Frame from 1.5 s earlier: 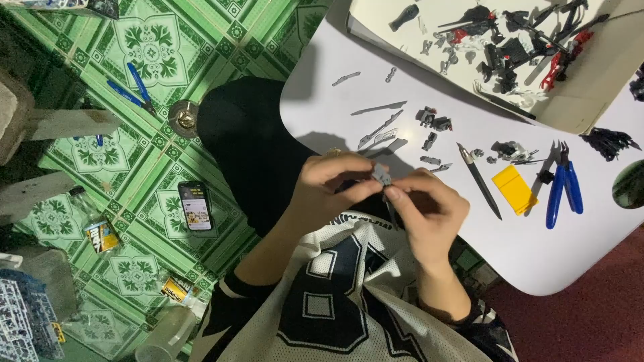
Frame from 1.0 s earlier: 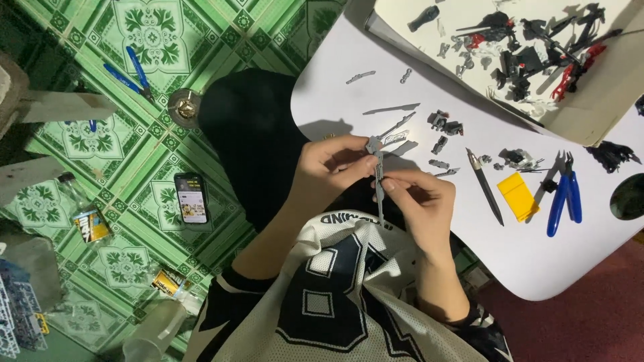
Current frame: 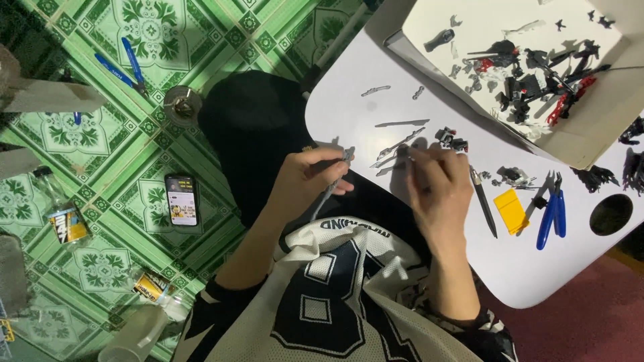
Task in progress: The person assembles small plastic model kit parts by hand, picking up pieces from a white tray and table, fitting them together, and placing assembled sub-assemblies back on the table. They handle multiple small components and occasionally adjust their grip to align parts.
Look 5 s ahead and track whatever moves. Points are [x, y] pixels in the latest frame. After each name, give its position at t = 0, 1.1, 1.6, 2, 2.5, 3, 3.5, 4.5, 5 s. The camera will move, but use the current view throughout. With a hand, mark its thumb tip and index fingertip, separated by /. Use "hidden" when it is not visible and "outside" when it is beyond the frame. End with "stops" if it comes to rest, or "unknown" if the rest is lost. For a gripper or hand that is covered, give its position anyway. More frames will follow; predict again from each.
long gray blade assembly: [331, 185] [341, 190] [339, 193] [364, 189] [377, 189] [390, 193] [398, 199] [399, 209] [409, 222]
thin gray blade piece: [388, 159] [394, 156] [398, 150] [415, 162] [424, 186] [405, 201] [407, 194] [407, 204] [414, 221]
left hand: [348, 166]/[346, 161] [344, 180]/[351, 164] [340, 183]/[350, 168] [364, 196]/[370, 173] [374, 196]/[382, 178] [377, 192]/[389, 183] [382, 205]/[396, 194] [388, 215]/[406, 206] [403, 221]/[415, 218]
right hand: [410, 163]/[411, 153] [420, 144]/[419, 146] [417, 156]/[418, 152] [419, 185]/[423, 181] [444, 205]/[443, 191] [434, 205]/[437, 196] [427, 202]/[435, 195] [423, 202]/[426, 193] [413, 223]/[416, 213]

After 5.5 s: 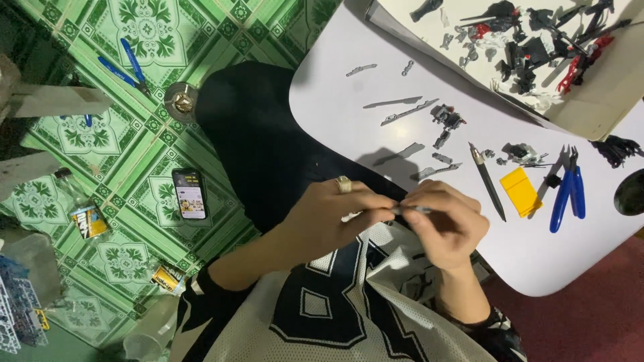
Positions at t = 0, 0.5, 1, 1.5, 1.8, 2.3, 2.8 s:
long gray blade assembly: [401, 209] [403, 229] [405, 234] [408, 226] [405, 210] [403, 209] [411, 230]
thin gray blade piece: [413, 209] [418, 232] [422, 236] [424, 226] [418, 204] [418, 203] [423, 227]
left hand: [386, 213]/[395, 209] [380, 225]/[386, 217] [383, 234]/[387, 227] [391, 228]/[397, 223] [389, 217]/[389, 228] [389, 208]/[377, 238] [397, 237]/[400, 243]
right hand: [407, 208]/[403, 201] [409, 232]/[409, 224] [401, 231]/[400, 225] [423, 231]/[412, 220] [419, 204]/[408, 203] [415, 208]/[409, 197] [412, 235]/[405, 222]

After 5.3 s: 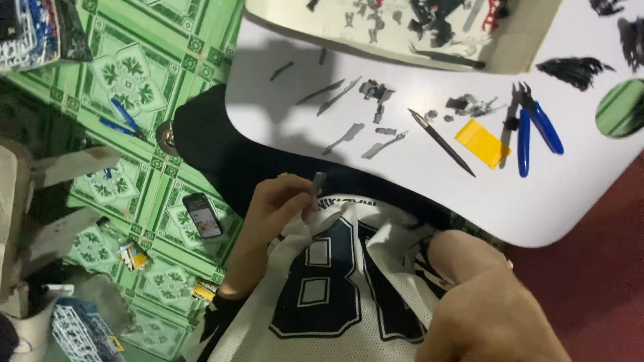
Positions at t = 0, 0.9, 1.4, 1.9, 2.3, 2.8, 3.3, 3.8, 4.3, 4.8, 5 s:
long gray blade assembly: [316, 186] hidden hidden [301, 121] [302, 135] [305, 143] [343, 177] [341, 190] [341, 195] [337, 206] [336, 218]
slim black model part: hidden hidden hidden outside [466, 19] [446, 81] [391, 178] [376, 194] [390, 192] [385, 202] [389, 208]
left hand: [307, 197]/[316, 193] [179, 274]/[174, 259] [94, 240]/[107, 201] [294, 138]/[312, 126] [297, 146]/[313, 139] [296, 151]/[320, 156] [329, 190]/[356, 172] [329, 194]/[343, 218] [327, 197]/[336, 216] [324, 207]/[357, 217] [327, 218]/[352, 227]

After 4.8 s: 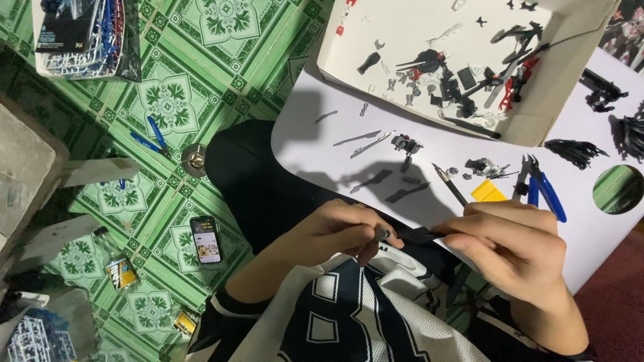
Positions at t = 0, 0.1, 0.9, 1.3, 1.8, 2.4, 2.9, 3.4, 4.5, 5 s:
long gray blade assembly: [379, 233] [379, 243] [382, 253] [384, 250] [383, 247] [363, 211] [331, 155] [339, 140] [374, 148] [353, 186]
slim black model part: [418, 235] [420, 241] [432, 264] [426, 265] [432, 257] [429, 203] [439, 167] [423, 170] [436, 168] [425, 184]
left hand: [370, 232]/[392, 245] [372, 241]/[390, 252] [379, 264]/[394, 249] [377, 259]/[394, 243] [372, 252]/[391, 239] [357, 216]/[364, 217] [336, 168]/[348, 153] [346, 147]/[363, 147] [368, 135]/[404, 147] [354, 165]/[348, 221]
right hand: [440, 242]/[442, 227] [442, 251]/[443, 233] [448, 285]/[462, 270] [437, 282]/[453, 269] [442, 279]/[459, 266] [446, 220]/[444, 205] [450, 180]/[459, 172] [432, 180]/[439, 172] [447, 183]/[446, 173] [437, 204]/[438, 196]

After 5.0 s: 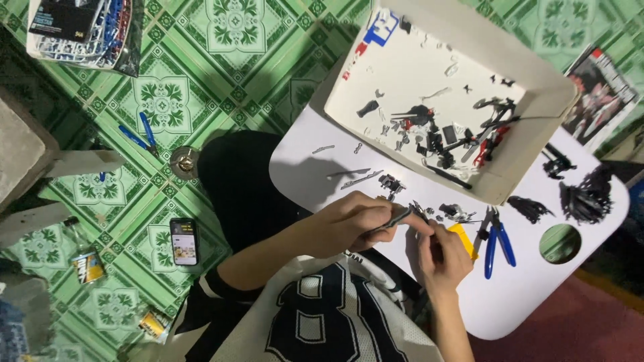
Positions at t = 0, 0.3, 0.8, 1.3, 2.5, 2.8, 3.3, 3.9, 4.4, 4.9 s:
long gray blade assembly: [390, 221] [384, 240] [379, 251] [393, 231] [364, 191] [365, 193] [371, 187] [332, 164] stops
left hand: [396, 205]/[380, 247] [382, 232]/[361, 266] [366, 243]/[369, 274] [380, 227]/[380, 258] [361, 185]/[368, 204] [363, 184]/[372, 197] [371, 193]/[379, 190] [338, 165]/[340, 162] [338, 167]/[340, 158] [343, 164]/[344, 158]
right hand: [428, 231]/[429, 224] [425, 232]/[425, 223] [429, 232]/[427, 223] [433, 231]/[431, 225] [425, 222]/[429, 217] [423, 218]/[427, 213] [419, 218]/[426, 210] [426, 216]/[429, 213] [428, 217]/[428, 212] [391, 231]/[396, 223]

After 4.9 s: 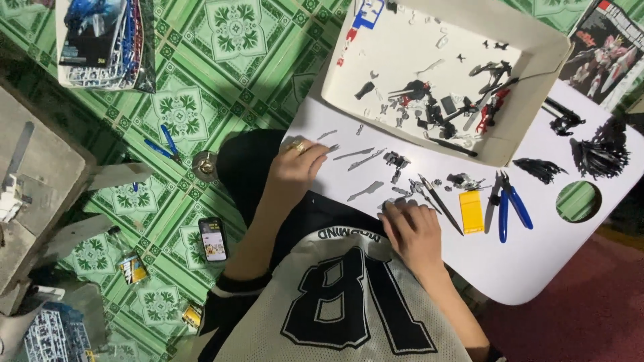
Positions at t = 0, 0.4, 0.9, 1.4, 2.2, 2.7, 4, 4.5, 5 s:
long gray blade assembly: [322, 152] [323, 143] [310, 143] stops
short gray curved piece: [366, 190] [366, 190] [366, 190] [366, 190] [366, 190] [366, 190] [350, 213] [351, 223] [376, 220]
left hand: [328, 152]/[327, 146] [332, 146]/[332, 135] [324, 163]/[321, 158] [316, 166]/[313, 160] [319, 136]/[319, 135] [346, 182]/[342, 179] [347, 206]/[347, 191] [353, 205]/[356, 185] [337, 195]/[341, 191]
right hand: [383, 213]/[386, 204] [386, 219]/[390, 215] [392, 214]/[392, 210] [354, 150]/[348, 142] [379, 194]/[379, 189] [382, 201]/[380, 196] [361, 227]/[358, 216] [356, 228]/[350, 219] [372, 217]/[369, 216]

